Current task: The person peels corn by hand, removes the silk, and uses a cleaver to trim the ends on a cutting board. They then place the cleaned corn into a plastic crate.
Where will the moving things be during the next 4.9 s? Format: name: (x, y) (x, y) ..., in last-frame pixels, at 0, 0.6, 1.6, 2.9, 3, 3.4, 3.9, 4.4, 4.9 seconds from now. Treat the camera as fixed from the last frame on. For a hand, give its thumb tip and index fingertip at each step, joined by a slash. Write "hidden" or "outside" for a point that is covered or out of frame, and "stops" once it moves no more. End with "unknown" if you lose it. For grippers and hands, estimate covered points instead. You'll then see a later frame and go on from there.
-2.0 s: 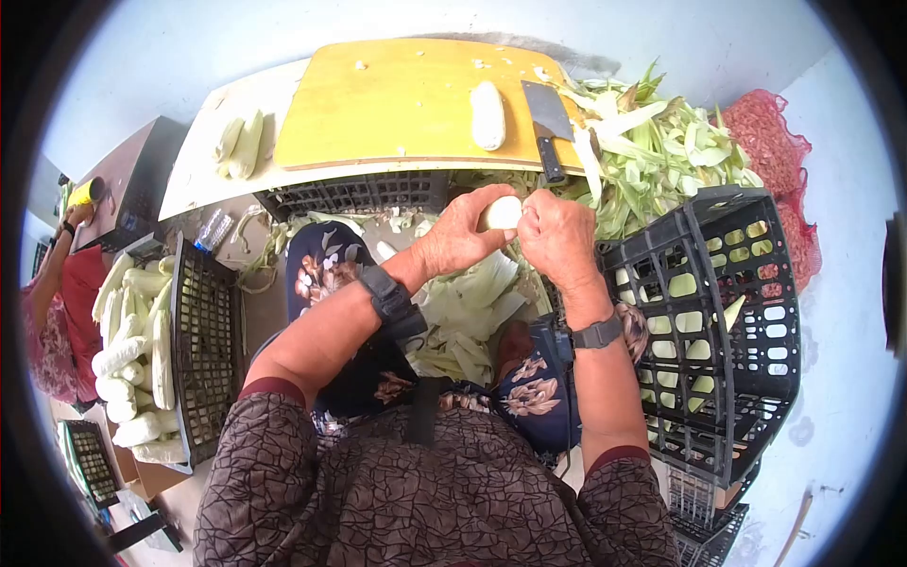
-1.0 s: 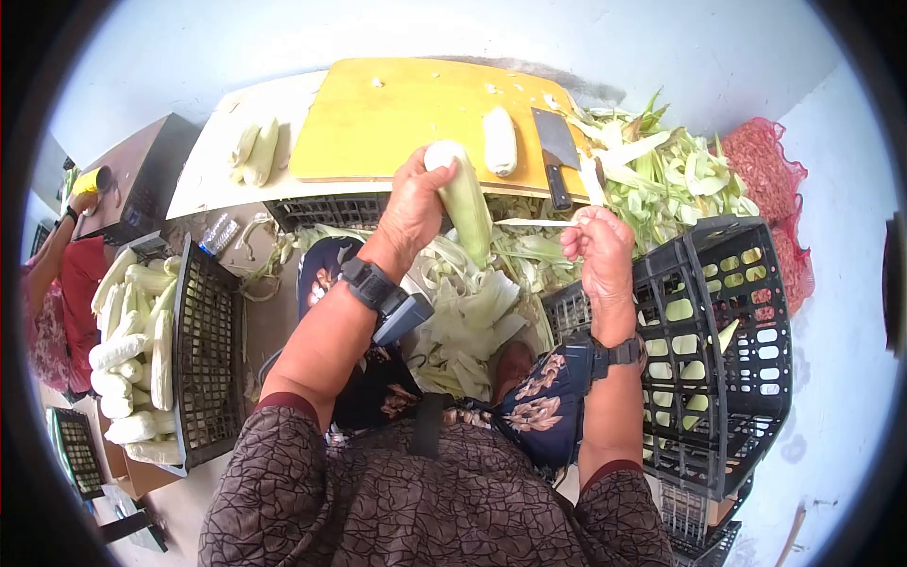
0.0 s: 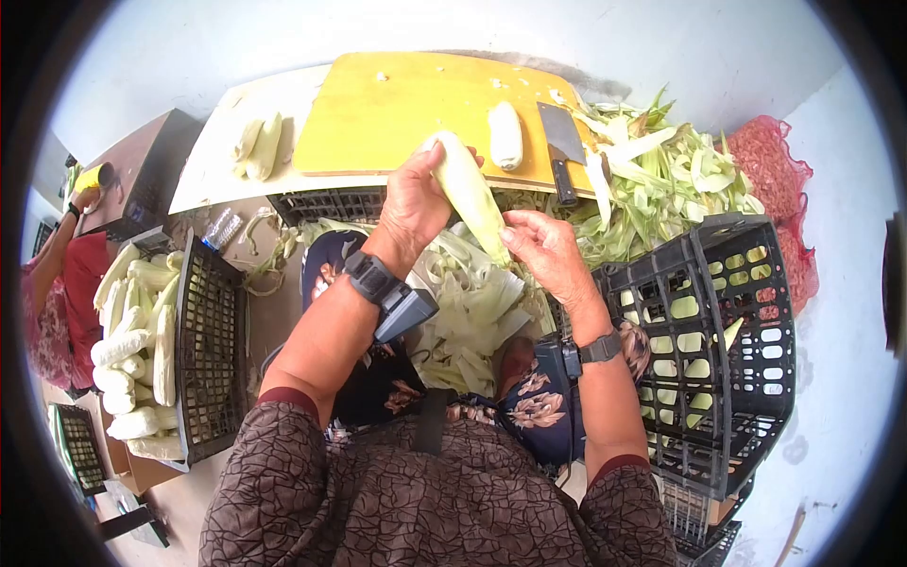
pale green corn cob: (469, 196) (495, 189) (530, 214) (295, 92) (244, 105) (191, 157) (218, 159) (218, 174) (218, 174)
left hand: (435, 141)/(457, 137) (454, 148)/(471, 148) (507, 251)/(511, 237) (306, 113)/(311, 96) (259, 127)/(263, 108) (206, 172)/(200, 161) (222, 174)/(207, 170) (217, 193)/(213, 197) (260, 195)/(266, 197)
right hand: (503, 234)/(505, 220) (538, 216)/(537, 206) (570, 202)/(569, 191) (543, 205)/(532, 219) (537, 208)/(528, 222) (522, 220)/(516, 229) (514, 228)/(511, 238) (503, 236)/(509, 248) (514, 264)/(520, 269)

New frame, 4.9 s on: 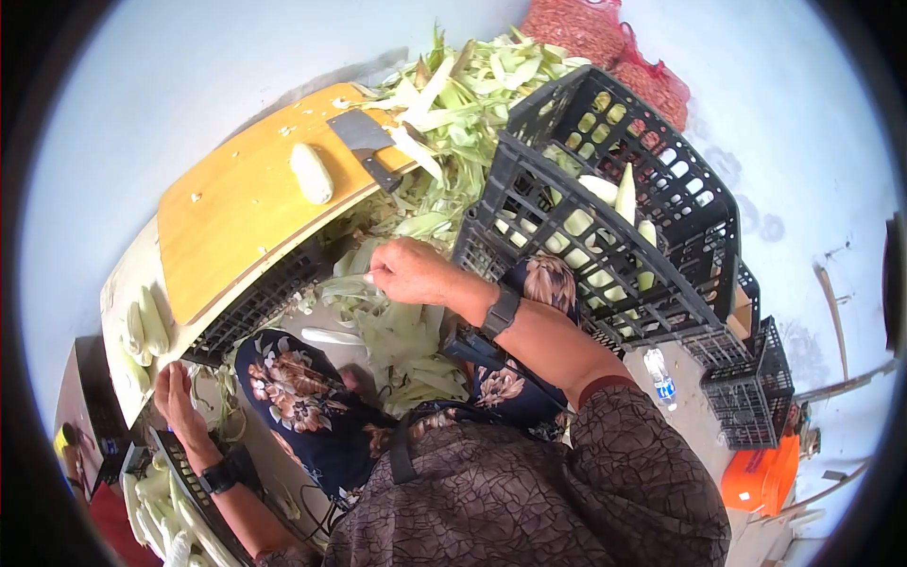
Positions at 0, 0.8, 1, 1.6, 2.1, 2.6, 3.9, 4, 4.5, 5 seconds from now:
pale green corn cob: (625, 198) (625, 198) (625, 198) (625, 198) (625, 198) (625, 198) (619, 203) (619, 194) (614, 124) (515, 100)
left hand: (170, 366)/(175, 364) (307, 281)/(325, 269) (378, 284)/(394, 274) (566, 281)/(564, 274) (559, 239)/(556, 243) (549, 225)/(546, 230) (530, 232)/(528, 239) (531, 229)/(527, 238) (538, 196)/(544, 193) (518, 154)/(528, 135)
right hand: (371, 278)/(382, 276) (722, 197)/(706, 200) (791, 183)/(775, 180) (725, 173)/(726, 187) (687, 168)/(694, 181) (644, 180)/(646, 181) (614, 217)/(615, 226) (618, 206)/(614, 216) (627, 147)/(612, 160) (540, 141)/(534, 146)

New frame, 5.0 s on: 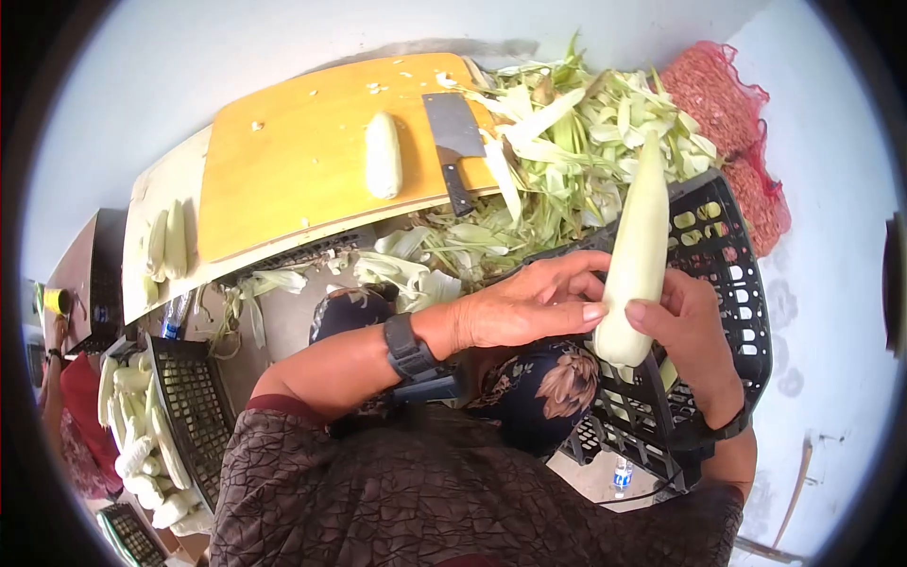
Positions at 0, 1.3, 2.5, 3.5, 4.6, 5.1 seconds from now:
pale green corn cob: (636, 255) (329, 142) (347, 157) (344, 150) stops
pale green corn cob: (676, 376) (676, 376) (670, 370) (716, 314) (447, 248) (464, 222)
left hand: (604, 311)/(626, 273) (342, 131)/(330, 145) (345, 163)/(336, 167) (453, 157)/(434, 140) (446, 219)/(439, 193) (484, 253)/(481, 212)
right hand: (633, 305)/(625, 287) (704, 321)/(709, 327) (663, 362)/(669, 373) (731, 294)/(711, 289) (452, 247)/(450, 245) (454, 263)/(475, 218)

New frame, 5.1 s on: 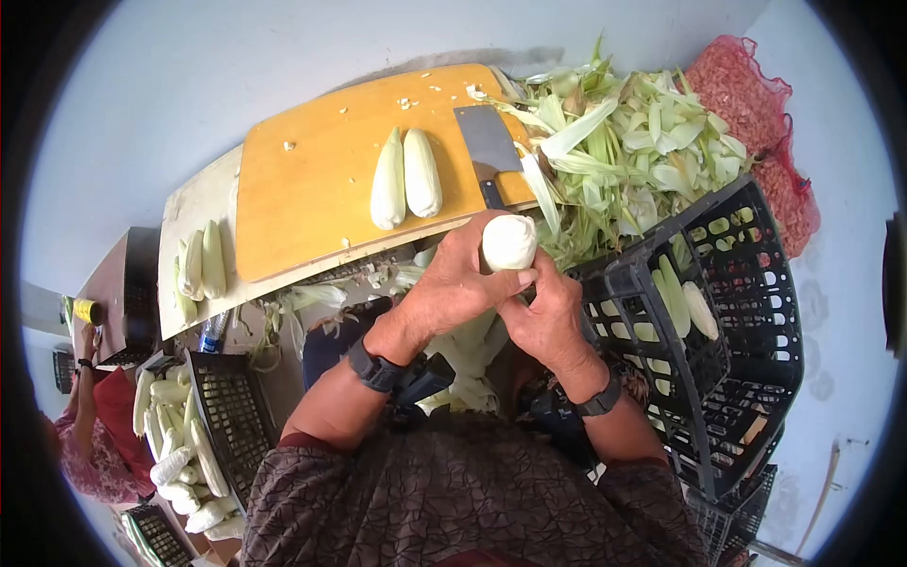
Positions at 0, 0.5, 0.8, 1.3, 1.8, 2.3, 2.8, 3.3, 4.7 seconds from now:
pale green corn cob: (509, 247) (499, 253) (452, 238) (387, 226) (395, 230) (393, 234) (402, 242) (425, 217) (444, 217)
steel cleaver with black handle: (486, 146) (486, 146) (486, 146) (486, 146) (488, 145) (534, 16) (621, 51) (591, 107) (401, 324)
left hand: (529, 276)/(525, 235) (528, 253)/(508, 216) (444, 183)/(447, 180) (359, 165)/(377, 168) (384, 179)/(394, 170) (400, 181)/(407, 166) (434, 222)/(423, 191) (469, 244)/(438, 200) (460, 227)/(442, 209)
right hand: (499, 285)/(519, 240) (493, 280)/(522, 251) (502, 263)/(517, 254) (499, 226)/(521, 222) (488, 206)/(505, 196) (530, 142)/(521, 138) (547, 196)/(549, 166) (530, 227)/(534, 215) (483, 275)/(505, 235)

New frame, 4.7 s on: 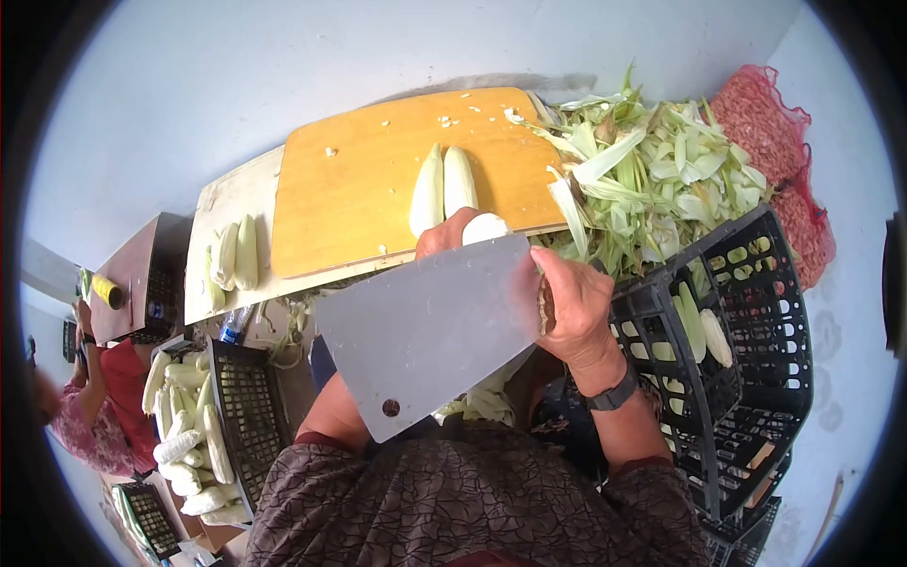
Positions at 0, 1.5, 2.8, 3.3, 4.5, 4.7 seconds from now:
pale green corn cob: (485, 230) (487, 212) (487, 233) (472, 244) (482, 227) (483, 227)
steel cleaver with black handle: (437, 326) (448, 288) (433, 331) (536, 167) (426, 318) (430, 318)
left hand: (498, 240)/(483, 222) (496, 255)/(494, 227) (510, 246)/(498, 235) (502, 259)/(492, 223) (493, 254)/(480, 215) (490, 245)/(480, 213)
right hand: (518, 285)/(541, 249) (536, 288)/(552, 245) (512, 304)/(544, 259) (560, 239)/(570, 239) (511, 303)/(539, 265) (517, 304)/(544, 269)

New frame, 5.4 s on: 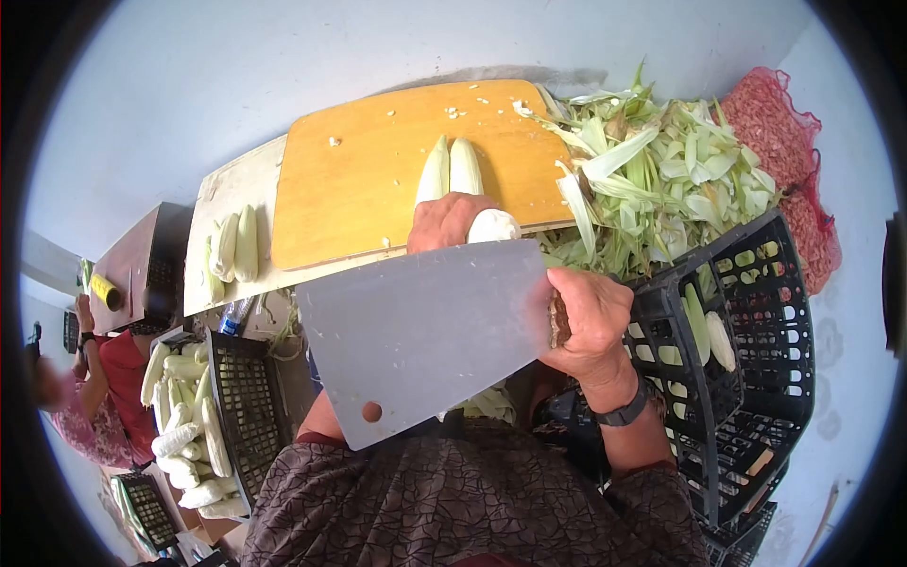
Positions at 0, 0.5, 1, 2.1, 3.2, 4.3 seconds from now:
pale green corn cob: (493, 228) (486, 230) (477, 230) hidden (486, 230) (444, 227)
steel cleaver with black handle: (429, 333) (429, 333) (544, 168) (422, 312) (421, 324) (568, 128)
right hand: (522, 309)/(553, 271) (521, 310)/(551, 270) (580, 241)/(593, 236) (520, 306)/(538, 273) (514, 303)/(542, 272) (558, 217)/(567, 225)

